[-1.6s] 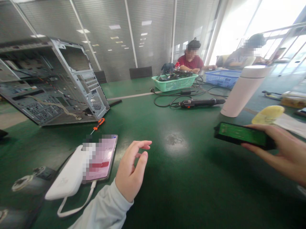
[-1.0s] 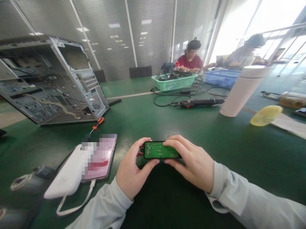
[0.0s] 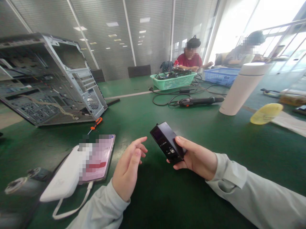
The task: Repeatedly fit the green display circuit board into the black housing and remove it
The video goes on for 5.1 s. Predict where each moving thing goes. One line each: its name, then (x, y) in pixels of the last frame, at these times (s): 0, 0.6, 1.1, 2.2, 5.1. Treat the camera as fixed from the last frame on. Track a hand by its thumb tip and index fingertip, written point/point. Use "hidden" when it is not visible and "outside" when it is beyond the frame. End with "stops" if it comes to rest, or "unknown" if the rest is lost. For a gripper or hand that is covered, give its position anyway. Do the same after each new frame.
green display circuit board: (163, 154) (166, 150) (168, 154) (143, 141) (142, 137)
black plastic housing: (168, 143) (168, 151) (170, 155) (172, 146) hidden
left hand: (137, 147)/(145, 140) (153, 158)/(153, 148) (157, 163)/(155, 156) (137, 142)/(144, 144) (141, 142)/(144, 142)
right hand: (171, 137)/(168, 144) (173, 155)/(166, 141) (168, 163)/(167, 145) (171, 155)/(169, 137) unknown

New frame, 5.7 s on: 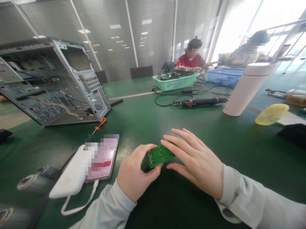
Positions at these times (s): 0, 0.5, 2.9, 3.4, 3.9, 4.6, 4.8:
green display circuit board: (161, 155) (169, 154) hidden hidden hidden (162, 150) (163, 150)
black plastic housing: (295, 135) (295, 135) (295, 135) (295, 135) (220, 147) (164, 156) (166, 163)
left hand: (157, 162)/(157, 149) (161, 164)/(151, 135) (145, 151)/(149, 143) (145, 151)/(149, 144) (149, 153)/(153, 144) (160, 158)/(154, 147) (144, 144)/(156, 156)
right hand: (169, 162)/(163, 143) (172, 158)/(169, 147) unknown

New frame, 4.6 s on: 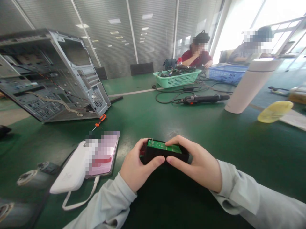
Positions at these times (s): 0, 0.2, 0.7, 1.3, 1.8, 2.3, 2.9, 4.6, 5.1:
green display circuit board: (164, 147) (165, 147) (166, 147) (168, 147) (169, 145) (170, 146) (165, 145) (145, 141) (147, 140)
black plastic housing: (165, 153) (168, 160) (169, 149) (170, 149) (172, 146) (175, 147) (182, 142) (190, 134) (233, 135)
left hand: (162, 155)/(155, 143) (145, 141)/(157, 153) (144, 139)/(152, 139) (159, 156)/(155, 142) (158, 152)/(154, 143) (155, 151)/(155, 142) (158, 154)/(155, 139) (141, 142)/(153, 141) (141, 143)/(152, 138)
right hand: (169, 158)/(167, 150) (167, 148)/(171, 160) (171, 142)/(169, 147) (172, 153)/(170, 139) (173, 150)/(171, 137) (174, 151)/(170, 138) (174, 150)/(172, 127) (191, 141)/(192, 129) unknown

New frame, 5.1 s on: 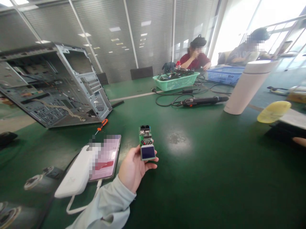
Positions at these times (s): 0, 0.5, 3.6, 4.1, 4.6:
green display circuit board: (147, 143) (156, 146) hidden hidden hidden
black plastic housing: (231, 136) (283, 136) (283, 136) hidden hidden
left hand: (142, 146)/(153, 141) (155, 147)/(153, 143) unknown

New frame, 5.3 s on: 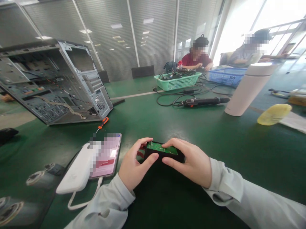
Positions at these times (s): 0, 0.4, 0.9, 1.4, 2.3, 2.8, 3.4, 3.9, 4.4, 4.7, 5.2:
green display circuit board: (163, 149) (162, 155) (169, 148) (169, 150) (152, 145) (143, 142) (143, 142) (148, 139) (156, 149) (159, 154) (165, 149)
black plastic housing: (164, 153) (169, 158) (172, 151) (173, 152) (174, 147) (177, 144) (176, 143) (209, 143) (256, 142) (295, 142) (295, 142)
left hand: (155, 152)/(153, 142) (141, 140)/(152, 150) (153, 151)/(152, 138) (154, 154)/(156, 147) unknown
right hand: (165, 158)/(165, 151) (168, 147)/(162, 167) (173, 155)/(168, 143) (170, 160)/(170, 143) (173, 156)/(171, 132) (176, 137)/(174, 137) (175, 139)/(168, 142) unknown

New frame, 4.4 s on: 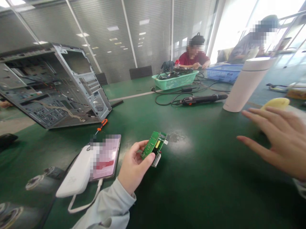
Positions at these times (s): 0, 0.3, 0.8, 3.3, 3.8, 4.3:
green display circuit board: (155, 148) (157, 153) (164, 148) (293, 125) (281, 122) (267, 119)
black plastic housing: (253, 137) (291, 135) (291, 135) (291, 135) (286, 130) (275, 122)
left hand: (155, 153)/(151, 144) (156, 161)/(156, 148) (153, 156)/(149, 136) (145, 146)/(153, 145) stops

